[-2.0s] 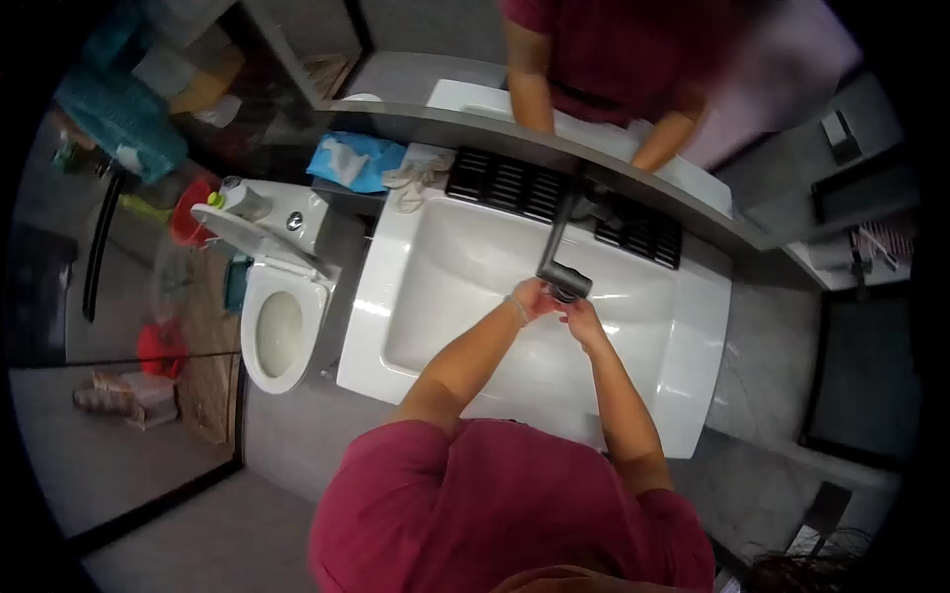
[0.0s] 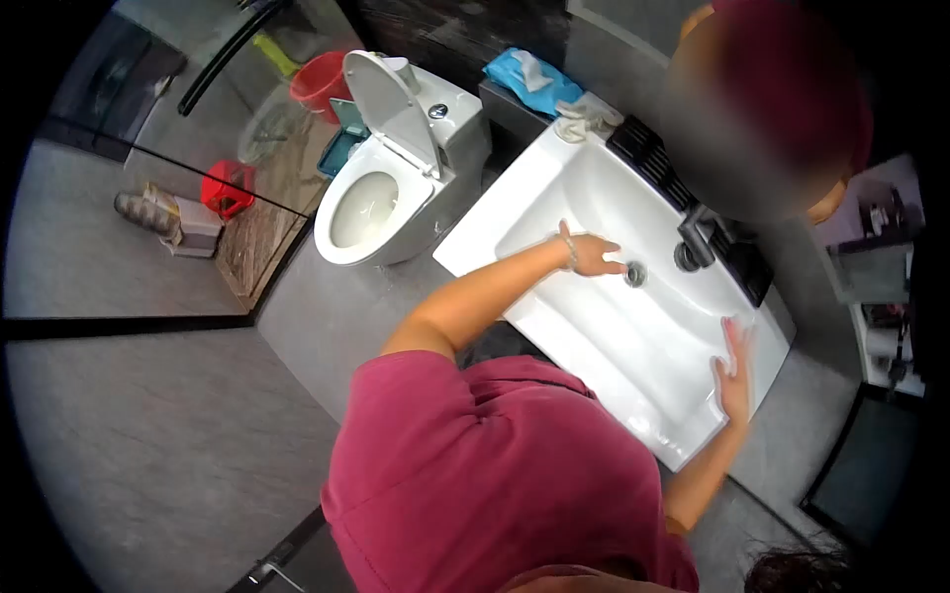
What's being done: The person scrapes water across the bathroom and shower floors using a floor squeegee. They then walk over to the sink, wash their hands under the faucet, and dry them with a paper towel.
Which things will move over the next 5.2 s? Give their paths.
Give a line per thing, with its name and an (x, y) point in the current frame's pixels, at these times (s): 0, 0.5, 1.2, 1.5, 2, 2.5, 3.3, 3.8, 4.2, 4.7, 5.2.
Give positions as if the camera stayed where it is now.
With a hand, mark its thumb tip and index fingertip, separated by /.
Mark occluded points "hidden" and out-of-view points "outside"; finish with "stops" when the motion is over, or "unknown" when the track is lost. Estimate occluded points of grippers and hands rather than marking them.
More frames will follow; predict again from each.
white paper towel: outside outside outside outside outside outside outside (552, 113) (672, 312) (657, 386) (660, 357)
left hand: (623, 283)/(620, 252) (656, 263)/(675, 269) (659, 306)/(665, 272) (647, 298)/(656, 250) (641, 307)/(649, 291) (611, 310)/(634, 286) (430, 4)/(433, 13) (545, 153)/(545, 148) (658, 278)/(670, 264) (624, 364)/(651, 357) (641, 383)/(645, 381)
right hand: (715, 358)/(729, 321) (755, 376)/(767, 332) (729, 377)/(743, 334) (692, 364)/(702, 324) (695, 356)/(696, 316) (700, 349)/(703, 316) (668, 342)/(686, 337) (609, 218)/(629, 205) (658, 271)/(642, 258) (668, 351)/(686, 336) (662, 322)/(648, 318)

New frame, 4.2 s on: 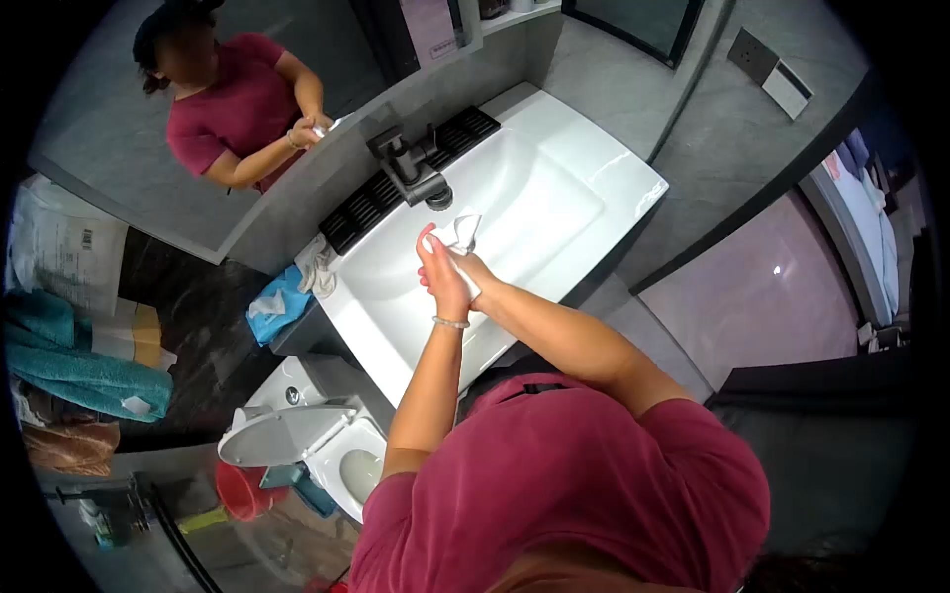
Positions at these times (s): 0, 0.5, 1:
white paper towel: (460, 237) (543, 249) (522, 243)
left hand: (439, 242)/(432, 226) (524, 274)/(519, 246) (538, 260)/(536, 255)
right hand: (435, 239)/(425, 251) (509, 233)/(498, 213) (495, 230)/(492, 242)

